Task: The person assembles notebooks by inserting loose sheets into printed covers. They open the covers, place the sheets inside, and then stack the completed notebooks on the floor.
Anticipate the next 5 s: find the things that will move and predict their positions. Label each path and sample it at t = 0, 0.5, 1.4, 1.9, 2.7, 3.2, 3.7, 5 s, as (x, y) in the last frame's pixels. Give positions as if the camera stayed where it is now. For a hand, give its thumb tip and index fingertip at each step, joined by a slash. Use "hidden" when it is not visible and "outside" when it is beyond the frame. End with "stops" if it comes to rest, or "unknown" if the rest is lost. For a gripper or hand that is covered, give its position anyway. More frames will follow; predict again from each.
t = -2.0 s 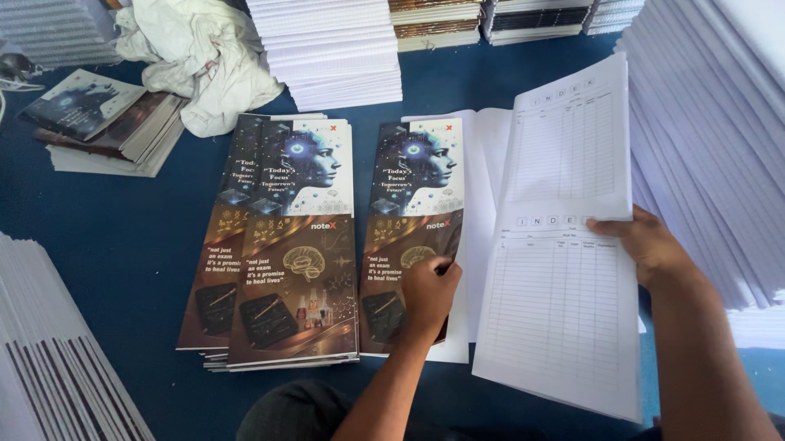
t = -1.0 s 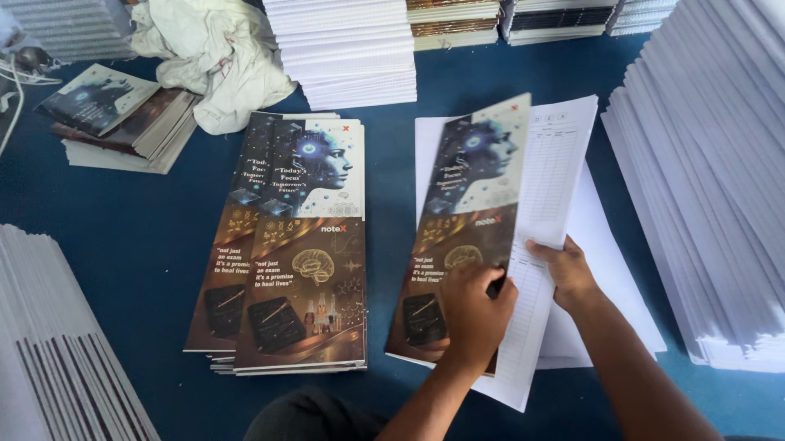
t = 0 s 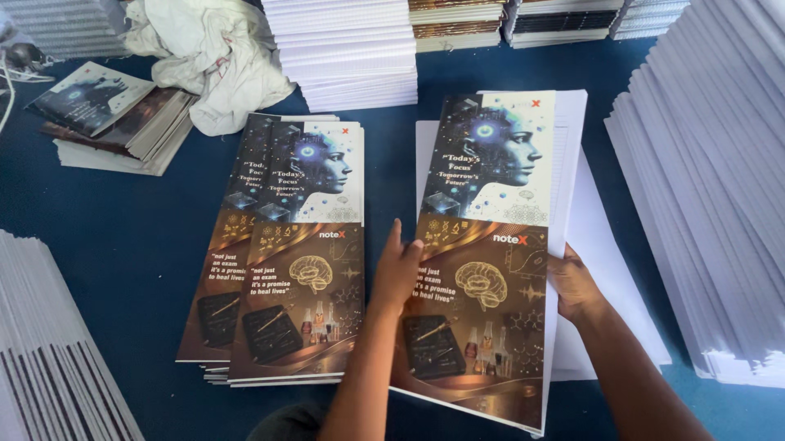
left hand: (416, 244)/(396, 221) (423, 248)/(423, 224) (426, 246)/(428, 223) (427, 250)/(430, 224) (452, 262)/(438, 226) (455, 268)/(451, 259) (457, 265)/(457, 258) (454, 260)/(455, 256)
right hand: (532, 250)/(528, 237) (532, 256)/(527, 237) (533, 260)/(528, 238) (532, 248)/(524, 237) (529, 246)/(521, 239) (528, 245)/(523, 235) (533, 249)/(533, 233) (518, 285)/(522, 279)

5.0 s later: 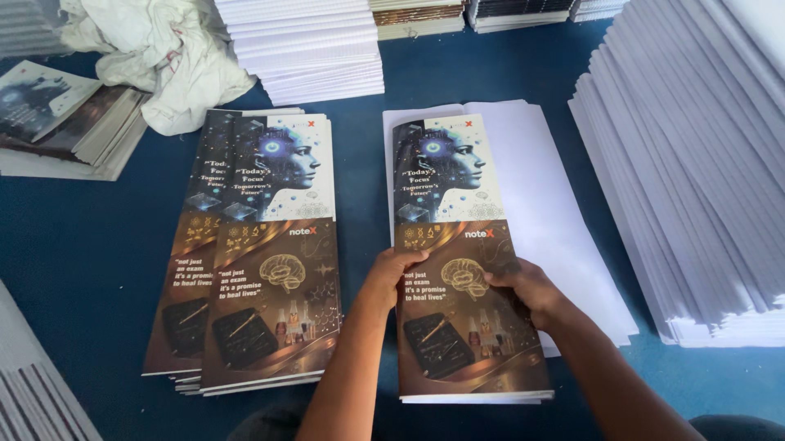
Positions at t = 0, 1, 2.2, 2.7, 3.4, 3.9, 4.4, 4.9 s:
printed noteX notebook cover: (456, 243) (450, 250) (277, 225) outside outside outside outside outside
left hand: (424, 254)/(425, 250) (416, 299)/(413, 287) (247, 296)/(240, 261) outside outside outside outside outside
right hand: (486, 274)/(490, 268) (490, 305)/(490, 308) (358, 310)/(351, 283) (72, 389)/(72, 348) outside outside outside outside

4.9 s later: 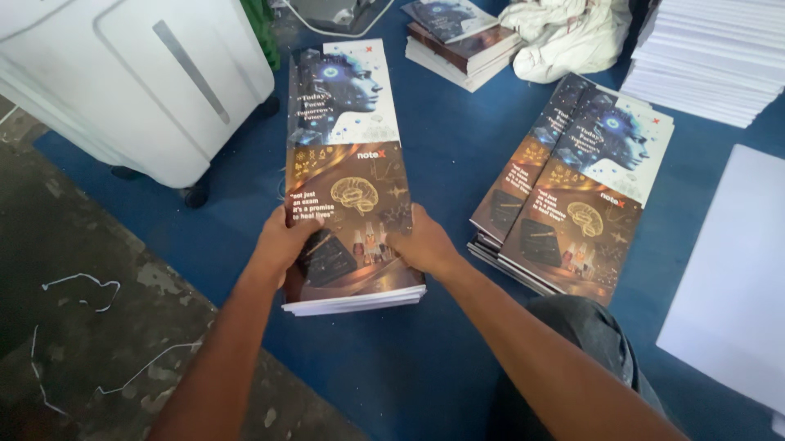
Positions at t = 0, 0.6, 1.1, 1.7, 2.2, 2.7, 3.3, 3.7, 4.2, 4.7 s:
left hand: (319, 220)/(309, 208) (325, 224)/(311, 167) (345, 170)/(320, 119) (348, 168)/(322, 134) (349, 164)/(325, 127) (376, 154)/(371, 123) (577, 167)/(574, 158) (684, 255)/(693, 243) (684, 314)/(708, 301) (682, 327)/(706, 319)
right hand: (388, 238)/(406, 214) (386, 239)/(395, 191) (383, 236)/(394, 191) (379, 234)/(391, 198) (416, 203)/(431, 164) (514, 203)/(527, 163) (665, 266)/(676, 229) (764, 340)/(774, 314) outside (776, 431)/(781, 404)

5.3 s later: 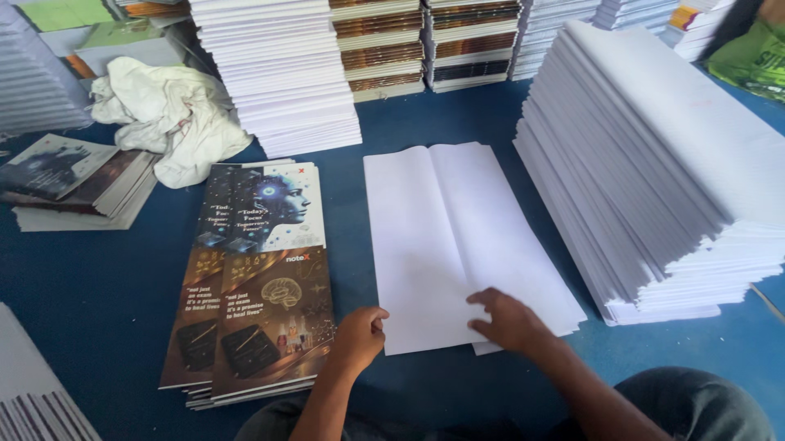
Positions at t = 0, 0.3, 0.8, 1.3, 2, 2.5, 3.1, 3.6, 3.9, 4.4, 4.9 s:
folded bundle of ruled sheets: (687, 123) (687, 123) (687, 123) (687, 123) (698, 115) (686, 118) (668, 131) (670, 136) (673, 140) (657, 147) (623, 161)
left hand: (380, 334)/(385, 315) (385, 334)/(382, 318) (391, 333)/(388, 320) (390, 334)/(386, 321) (391, 335)/(387, 321) (390, 336)/(386, 322) (401, 319)/(400, 308) (582, 168)/(562, 186) (634, 186)/(624, 194) (598, 193)/(595, 185) (551, 204)/(548, 197)
right hand: (473, 326)/(473, 304) (505, 287)/(510, 267) (607, 196)/(616, 160) (698, 195)/(711, 168) (697, 191)/(715, 169) (700, 171)/(713, 171) (713, 186)/(737, 179) (702, 187)/(741, 206) (701, 194)/(747, 204) (716, 203)/(740, 211) (686, 190)/(679, 211)

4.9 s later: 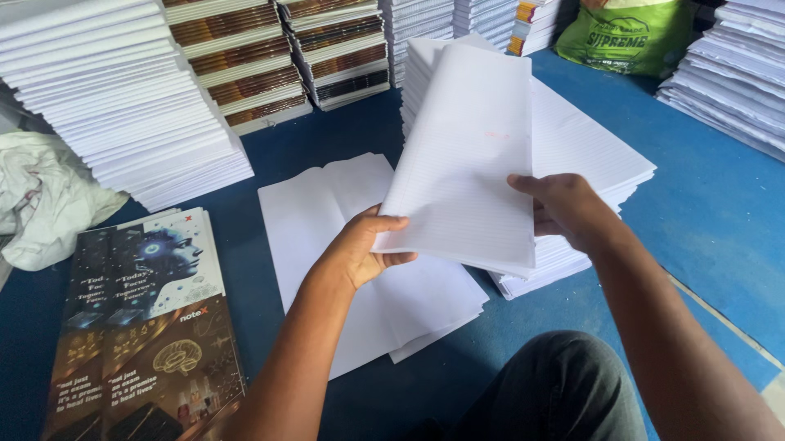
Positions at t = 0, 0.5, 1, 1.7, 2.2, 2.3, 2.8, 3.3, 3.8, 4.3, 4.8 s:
folded bundle of ruled sheets: (466, 162) (428, 190) (417, 200) (407, 216) (407, 220) (404, 220) (394, 226) (393, 228) (391, 231) stops
white index sheet: (356, 251) (356, 251) (356, 251) (356, 251) (345, 259) (343, 259) (339, 263) stops
left hand: (405, 217)/(411, 207) (375, 278)/(367, 256) (333, 325)/(333, 323) (313, 347)/(279, 337) (293, 333)/(289, 335) (287, 335)/(281, 337) (291, 350)/(281, 351) (298, 348)/(260, 341) (315, 359)/(275, 357) (315, 360)/(277, 356) (339, 352)/(314, 333)
right hand: (515, 180)/(524, 197) (449, 213)/(459, 204) (436, 217)/(442, 199) (430, 231)/(436, 219) (426, 233)/(432, 222) (424, 234)/(431, 225) (414, 241)/(419, 227) (414, 244)/(421, 233) stops

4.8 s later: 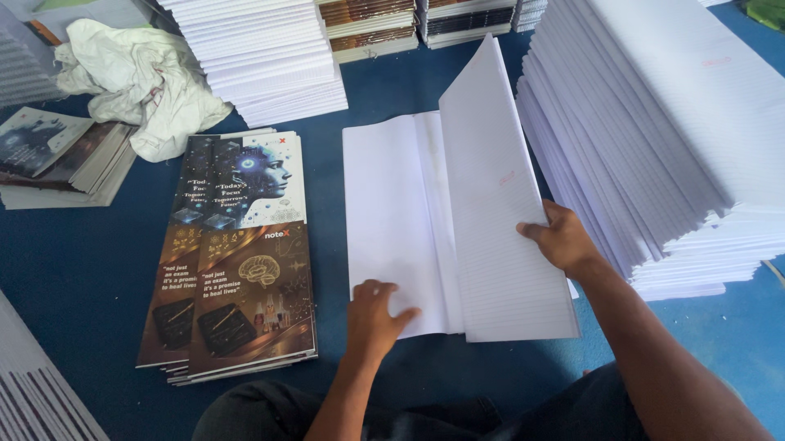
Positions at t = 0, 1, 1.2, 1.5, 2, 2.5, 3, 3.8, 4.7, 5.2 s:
folded bundle of ruled sheets: (499, 206) (498, 208) (498, 209) (498, 209) (497, 209) (496, 210) (494, 212) (492, 190) (502, 197) (522, 199)
white index sheet: (429, 223) (429, 223) (429, 223) (430, 225) (430, 225) (430, 223) (428, 224) (429, 217) (462, 213) (482, 212)
left hand: (415, 312)/(394, 287) (407, 332)/(410, 306) (397, 328)/(401, 315) (368, 309)/(365, 299) (351, 283)/(360, 294) (376, 299)/(363, 310) (380, 301)/(360, 279) (384, 281)/(372, 283) (436, 255)/(432, 247) (449, 270)/(441, 256)
right hand: (521, 224)/(528, 215) (521, 227)/(528, 219) (520, 227)/(526, 218) (520, 228)/(526, 222) (519, 229)/(525, 221) (518, 229)/(525, 221) (515, 229)/(523, 221) (514, 206)/(519, 193) (509, 217)/(515, 207) (513, 212)/(514, 206)

